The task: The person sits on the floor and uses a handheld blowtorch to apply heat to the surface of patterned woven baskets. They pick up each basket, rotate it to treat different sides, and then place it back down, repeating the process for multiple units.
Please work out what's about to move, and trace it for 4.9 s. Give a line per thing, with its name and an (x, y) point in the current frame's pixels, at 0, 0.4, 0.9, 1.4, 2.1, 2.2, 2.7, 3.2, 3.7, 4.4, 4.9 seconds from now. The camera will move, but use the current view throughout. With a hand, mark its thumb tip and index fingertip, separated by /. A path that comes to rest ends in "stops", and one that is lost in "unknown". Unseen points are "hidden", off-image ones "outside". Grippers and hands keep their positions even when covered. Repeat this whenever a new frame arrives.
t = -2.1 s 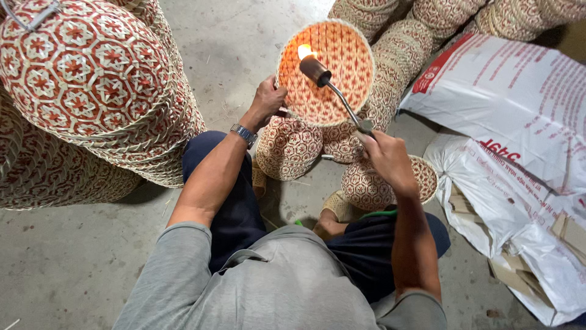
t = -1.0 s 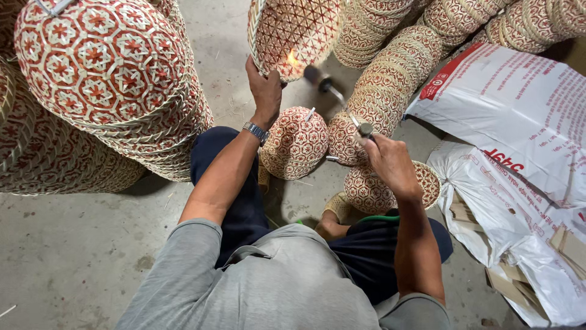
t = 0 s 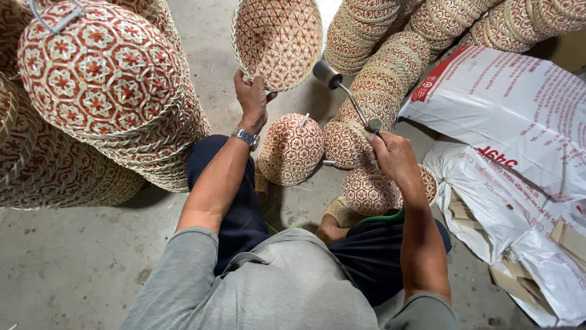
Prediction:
handheld blowtorch with green hose: (355, 105) (380, 94) (368, 98) (429, 88) (381, 118) (372, 120) (361, 117) (354, 111) (349, 95) stops
red patterned woven dome basket: (277, 40) (298, 51) (314, 75) (280, 35) (32, 299) (56, 314) (128, 259) (129, 255) (132, 263) stops
left hand: (260, 76)/(245, 66) (265, 73)/(264, 70) (280, 83)/(279, 83) (242, 96)/(240, 83) outside outside (179, 281)/(150, 278) (155, 268)/(139, 272) (217, 213)/(218, 214) (223, 166)/(221, 161) (220, 167)/(217, 160)
right hand: (370, 133)/(371, 148) (390, 127)/(392, 148) (375, 125)/(382, 142) (423, 123)/(415, 142) (382, 126)/(379, 141) (373, 119)/(372, 136) (363, 116)/(358, 126) (356, 113)/(353, 128) (355, 121)/(356, 137) (348, 131)/(345, 140) (353, 130)/(352, 144)

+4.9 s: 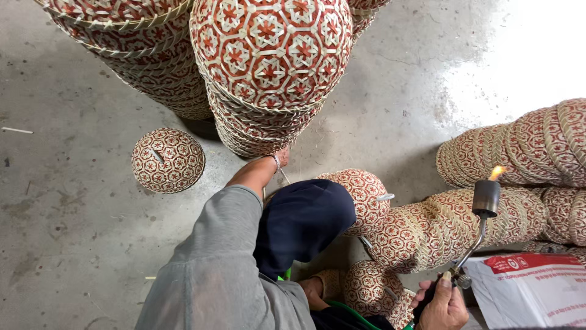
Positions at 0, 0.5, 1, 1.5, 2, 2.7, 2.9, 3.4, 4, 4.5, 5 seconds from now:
handheld blowtorch with green hose: (472, 248) (487, 243) (460, 275) (450, 306) (456, 276) (524, 292) (524, 288) (525, 309) (500, 306) (505, 294) (501, 278)
red patterned woven dome basket: (359, 196) (359, 196) (359, 196) (359, 196) (359, 196) (359, 196) (359, 196) (359, 196) (359, 196) (366, 199) (387, 141)
left hand: (296, 157)/(299, 149) (242, 205)/(246, 192) (197, 218)/(191, 191) (197, 207)/(187, 190) (257, 231)/(255, 220) (287, 221)/(282, 216) (282, 216)/(277, 212) (230, 197)/(226, 196) (374, 212)/(369, 189) (377, 166)/(364, 168) (358, 100)/(362, 115)
right hand: (447, 278)/(432, 285) (460, 271)/(442, 276) (459, 279)/(441, 287) (464, 298)/(448, 299) (448, 266)/(445, 273) (503, 297)/(497, 297) (506, 292)/(496, 295) (517, 299)/(503, 305) (483, 305)/(471, 312) (467, 299)/(468, 311) (470, 315)/(456, 325)

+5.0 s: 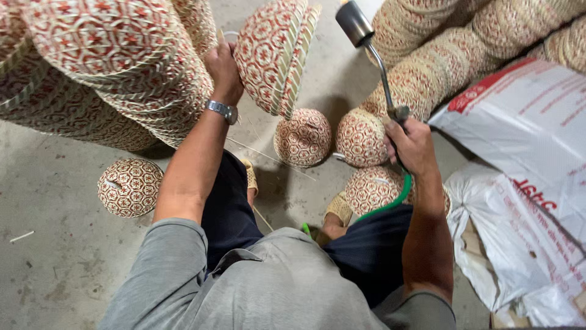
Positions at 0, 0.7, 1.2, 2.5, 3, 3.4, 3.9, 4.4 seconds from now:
handheld blowtorch with green hose: (383, 75) (385, 87) (445, 81) (351, 76) (344, 72) (352, 89) (345, 94) (346, 114)
red patterned woven dome basket: (269, 55) (329, 86) (269, 49) (270, 52) (278, 56) (275, 56) (268, 59) (267, 61)
red patterned woven dome basket: (300, 64) (355, 110) (379, 117) (255, 187) stops
left hand: (220, 38)/(234, 48) (276, 57)/(287, 66) (235, 50)/(249, 52) (229, 44)/(242, 37) (241, 50)/(252, 49) (237, 48)/(247, 44) (227, 47)/(238, 41) (222, 42)/(233, 37)
right hand: (385, 121)/(387, 138) (354, 113)/(362, 111) (399, 110)/(404, 112) (363, 120)/(364, 117) (354, 116)/(359, 115) (369, 124)/(386, 138) (361, 128)/(383, 134) (369, 145)/(387, 158)

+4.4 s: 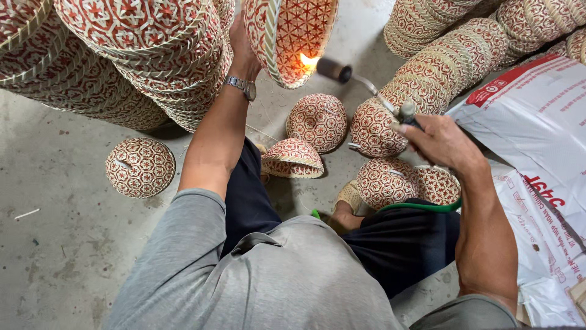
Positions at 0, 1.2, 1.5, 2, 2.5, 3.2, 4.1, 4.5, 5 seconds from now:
handheld blowtorch with green hose: (377, 93) (391, 89) (380, 105) (386, 88) (397, 82) (393, 96) (425, 42) (424, 51) (393, 85)
red patterned woven dome basket: (291, 35) (294, 44) (284, 31) (305, 38) (297, 37) (304, 35) (361, 81) (360, 91) (298, 38)
left hand: (246, 10)/(258, 5) (241, 15)/(250, 33) (238, 18)/(251, 30) (262, 26)/(267, 31) (251, 27)/(256, 40) (262, 25)/(265, 33) (313, 70)/(317, 89) (347, 150)/(353, 117) (278, 24)/(278, 38)
right hand: (399, 127)/(415, 141) (412, 130)/(424, 146) (406, 143)/(414, 154) (401, 117)/(415, 137) (417, 126)/(424, 144) (410, 122)/(421, 143) (391, 94)/(397, 99) (397, 99)/(406, 104) (413, 126)/(411, 135)

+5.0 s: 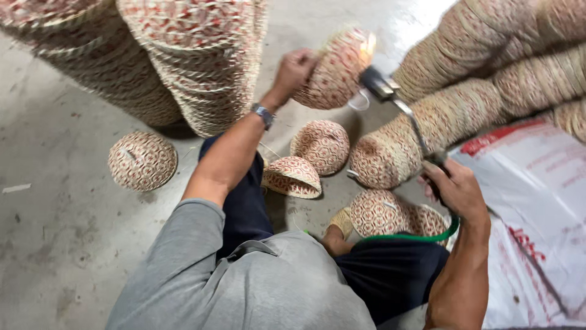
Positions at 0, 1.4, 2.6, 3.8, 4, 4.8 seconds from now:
handheld blowtorch with green hose: (414, 126) (421, 126) (425, 121) (404, 123) (392, 122) (400, 133)
red patterned woven dome basket: (333, 70) (328, 59) (341, 66) (338, 65) (342, 69) (321, 57)
left hand: (318, 55)/(315, 67) (277, 39)/(296, 37) (316, 49)/(318, 65) (312, 59)/(322, 64) (321, 70)/(331, 72) (283, 57)/(295, 49)
right hand: (428, 166)/(424, 174) (434, 165)/(439, 176) (434, 155)/(436, 171) (414, 158)/(419, 175) (403, 155)/(409, 172) (411, 165)/(418, 180)

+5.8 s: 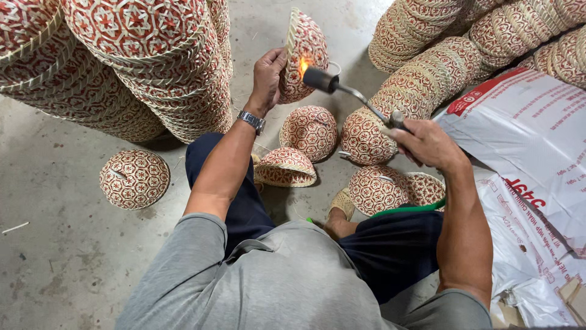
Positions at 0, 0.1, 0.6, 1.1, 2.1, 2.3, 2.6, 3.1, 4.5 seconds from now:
handheld blowtorch with green hose: (368, 103) (371, 103) (400, 84) (363, 101) (403, 113) (408, 113) (410, 110) (405, 108) (403, 85)
red patterned woven dome basket: (303, 55) (301, 58) (306, 68) (280, 35) (90, 193) (104, 183) (111, 181) (119, 174) (119, 174)
left hand: (283, 51)/(292, 49) (279, 51)/(288, 48) (284, 57)/(289, 61) (239, 39)/(249, 33) (62, 240)/(58, 223) (80, 225)/(77, 215) (94, 218)/(90, 213) (101, 195)/(83, 213) (286, 150)/(284, 155)
right hand: (390, 131)/(403, 148) (391, 131)/(403, 145) (412, 117)/(420, 135) (391, 134)/(400, 148) (400, 122)/(403, 137) (402, 120)/(403, 133) (405, 116)/(409, 127) (400, 113)/(400, 122) (394, 129)/(399, 134)

